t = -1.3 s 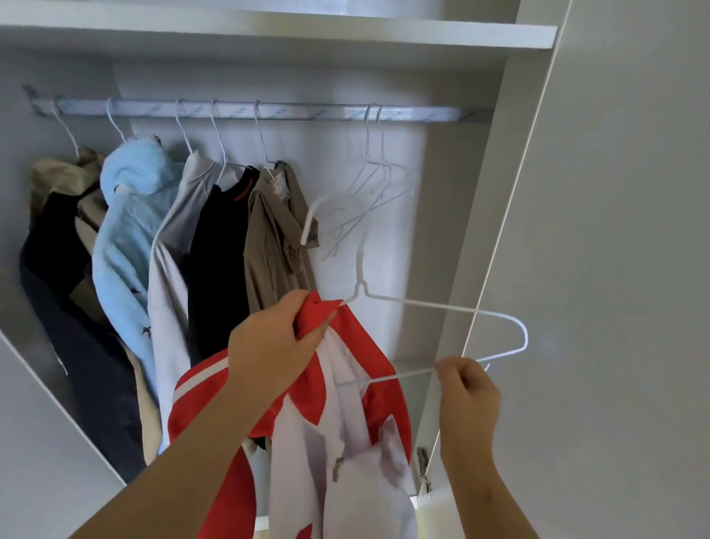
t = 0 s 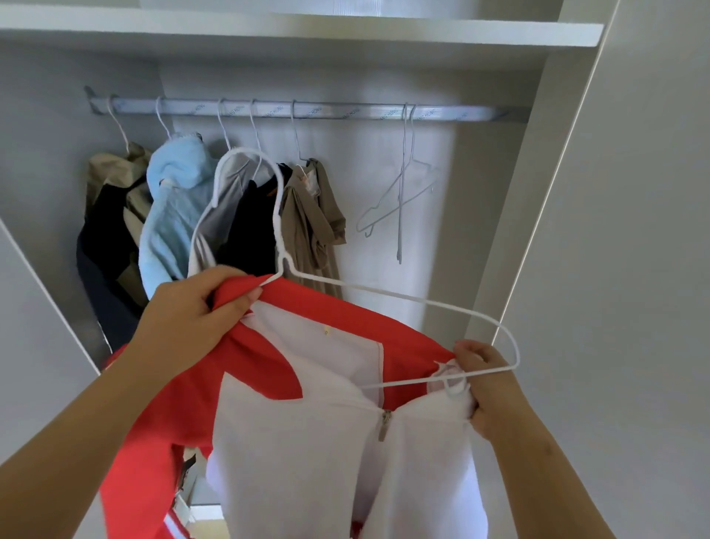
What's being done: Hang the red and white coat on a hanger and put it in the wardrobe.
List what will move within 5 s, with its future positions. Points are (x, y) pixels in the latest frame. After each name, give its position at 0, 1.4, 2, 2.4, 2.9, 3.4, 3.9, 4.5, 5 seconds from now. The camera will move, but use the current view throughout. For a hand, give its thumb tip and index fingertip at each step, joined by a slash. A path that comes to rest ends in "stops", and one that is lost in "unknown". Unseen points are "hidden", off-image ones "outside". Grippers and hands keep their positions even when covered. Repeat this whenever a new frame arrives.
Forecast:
red and white coat: (305, 417) (315, 435) (358, 436) (383, 452) (381, 465) (368, 458) (364, 456) (415, 447) (403, 402)
white wire hanger: (311, 311) (302, 335) (381, 337) (417, 338) (398, 357) (431, 354) (402, 339) (440, 348) (399, 309)
left hand: (258, 289)/(259, 285) (317, 302)/(306, 331) (400, 303)/(380, 321) (359, 328)/(350, 325) (374, 359)/(354, 350) (357, 350)/(336, 355) (358, 343)/(357, 336) (362, 323)/(360, 290) (337, 301)/(332, 282)
right hand: (452, 346)/(454, 344) (409, 341)/(423, 349) (440, 321)/(435, 362) (484, 321)/(479, 366) (461, 330)/(452, 369) (457, 317)/(447, 360) (449, 323)/(438, 346) (480, 351)/(469, 378) (406, 333)/(398, 341)

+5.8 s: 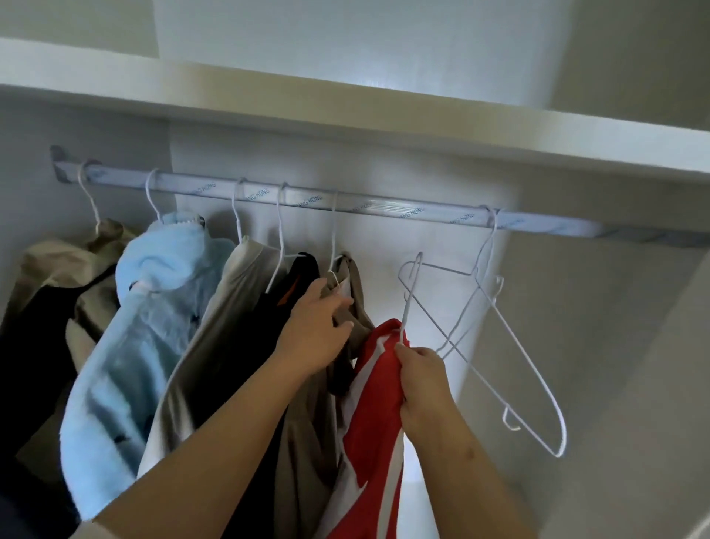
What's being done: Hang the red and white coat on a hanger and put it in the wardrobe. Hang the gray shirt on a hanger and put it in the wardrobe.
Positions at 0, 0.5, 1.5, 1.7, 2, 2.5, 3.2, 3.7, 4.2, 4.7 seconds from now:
red and white coat: (372, 433) (379, 374) (369, 432) (367, 453) (367, 453) (367, 453) hidden hidden hidden hidden
white wire hanger: (404, 328) (389, 263) (382, 257) (382, 257) (382, 257) (382, 257) hidden hidden hidden hidden
left hand: (348, 317)/(353, 296) (322, 308)/(346, 296) (330, 432)/(313, 390) (348, 532)/(343, 486) outside outside unknown
right hand: (394, 345)/(389, 348) (383, 278)/(381, 278) (386, 427)/(391, 404) (418, 526)/(423, 508) outside unknown

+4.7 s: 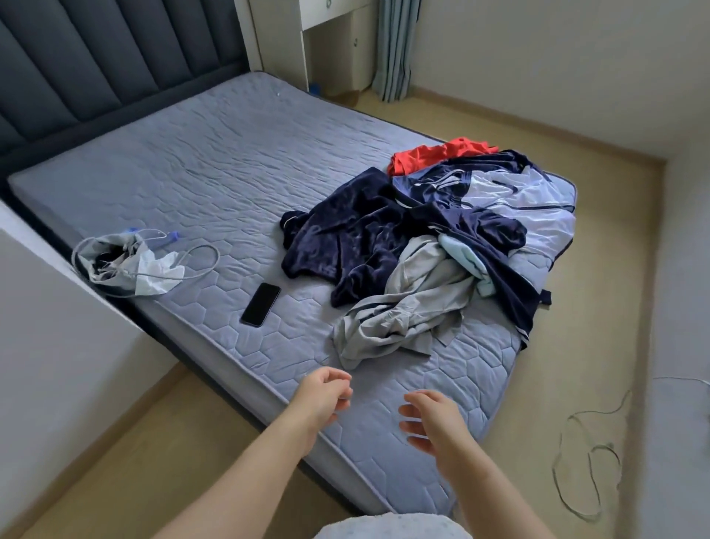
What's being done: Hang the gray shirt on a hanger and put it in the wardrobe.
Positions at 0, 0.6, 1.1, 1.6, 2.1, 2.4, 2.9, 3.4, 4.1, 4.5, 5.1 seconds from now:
gray shirt: (408, 302) (408, 302) (415, 295) (417, 311) (420, 311) (426, 301) (428, 321) (392, 404) (391, 374) (405, 383) (390, 363)
left hand: (343, 380)/(352, 377) (416, 334)/(421, 329) (409, 327)/(393, 305) (408, 382)/(413, 389) (396, 317)/(395, 320) (405, 334)/(402, 336) (395, 399)/(387, 395) (265, 422)/(271, 424) (352, 359)/(337, 374) (307, 342)/(284, 281) (252, 275)/(271, 265)
right hand: (407, 398)/(402, 401) (459, 321)/(459, 319) (451, 321)/(450, 320) (436, 323)/(435, 323) (438, 328)/(436, 329) (427, 317)/(427, 325) (414, 358)/(419, 353) (339, 343)/(342, 337) (353, 243)/(347, 239) (332, 307)/(314, 308) (357, 292)/(379, 283)

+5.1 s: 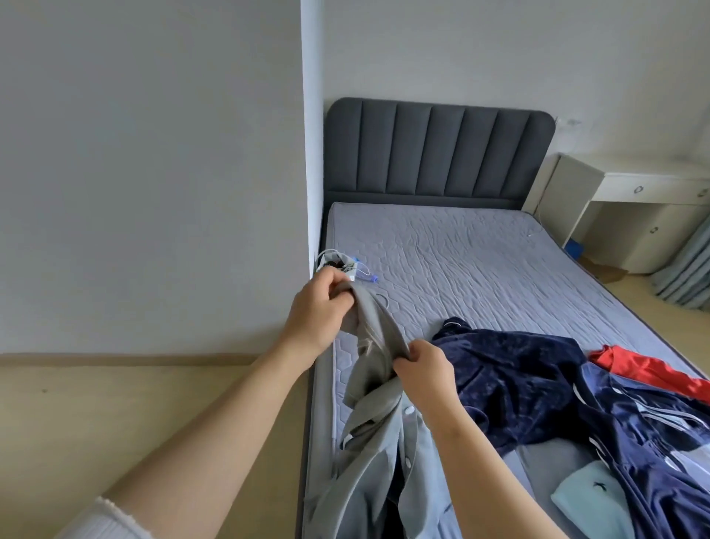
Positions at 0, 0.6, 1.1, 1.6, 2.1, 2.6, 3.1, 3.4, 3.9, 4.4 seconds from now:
gray shirt: (383, 428) (361, 350) (355, 405) (348, 373) (331, 251) (255, 127) (95, 179) outside outside outside
left hand: (346, 291)/(353, 288) (224, 218)/(230, 214) (346, 321)/(338, 329) (313, 263)/(307, 275) (222, 65)/(222, 68) outside outside outside unknown
right hand: (403, 362)/(414, 364) (396, 243)/(403, 279) (359, 320)/(357, 328) (385, 320)/(385, 315) (372, 104)/(358, 123) outside outside (85, 14)/(116, 8) outside outside

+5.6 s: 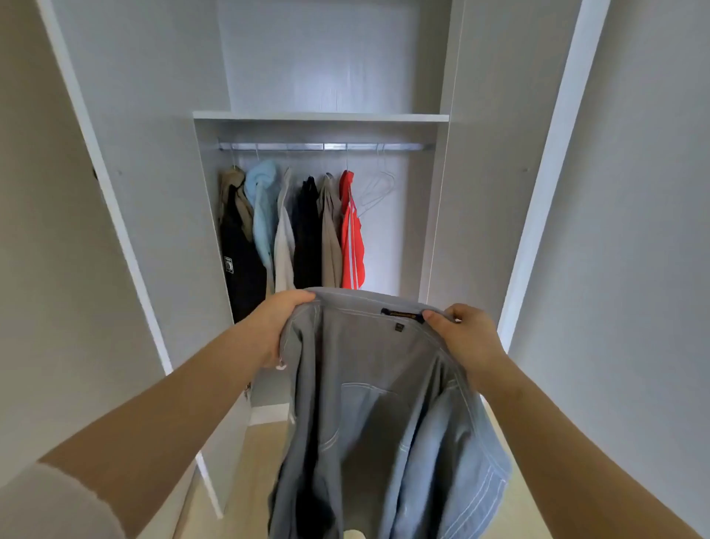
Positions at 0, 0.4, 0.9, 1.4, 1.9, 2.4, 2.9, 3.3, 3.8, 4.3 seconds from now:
gray shirt: (377, 422) (384, 337) (353, 257) (337, 223) (349, 202) (355, 206) (363, 204) (356, 210) (353, 213) (342, 220)
left hand: (316, 298)/(322, 317) (334, 258)/(343, 270) (321, 201)/(329, 210) (328, 179)/(335, 186) (336, 169)/(347, 167) (341, 173)/(354, 171) (350, 175)/(360, 173) (342, 178)/(351, 178) (342, 179)/(349, 181) (332, 191)/(340, 192)
right hand: (424, 306)/(431, 327) (407, 270)/(412, 282) (369, 232)/(368, 240) (364, 220)/(359, 224) (362, 190)/(360, 190) (371, 198)/(373, 199) (382, 186)/(383, 186) (373, 194)/(373, 193) (376, 185)/(373, 186) (370, 215)/(377, 218)

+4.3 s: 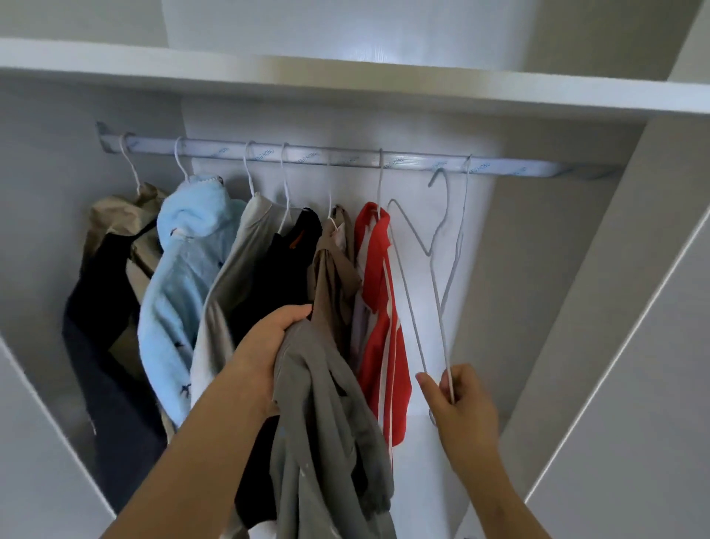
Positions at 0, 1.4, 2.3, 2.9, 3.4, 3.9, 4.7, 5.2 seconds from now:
gray shirt: (327, 439) outside outside outside outside outside (264, 507) (227, 502)
white wire hanger: (424, 306) (343, 514) (364, 496) (394, 482) (378, 478) (377, 481) (374, 338) (326, 324)
left hand: (316, 307)/(331, 335) (247, 336)/(227, 368) (361, 366)/(360, 390) (297, 360)/(315, 367) (342, 419)/(344, 418) (348, 404)/(340, 392) (285, 292)/(283, 290) (239, 266)/(235, 269)
right hand: (419, 371)/(439, 393) (368, 439)/(357, 470) (363, 405)/(349, 406) (409, 400)/(404, 427) (380, 406)/(384, 434) (369, 379)/(379, 362) (381, 394)/(369, 393) (333, 433)/(328, 435)

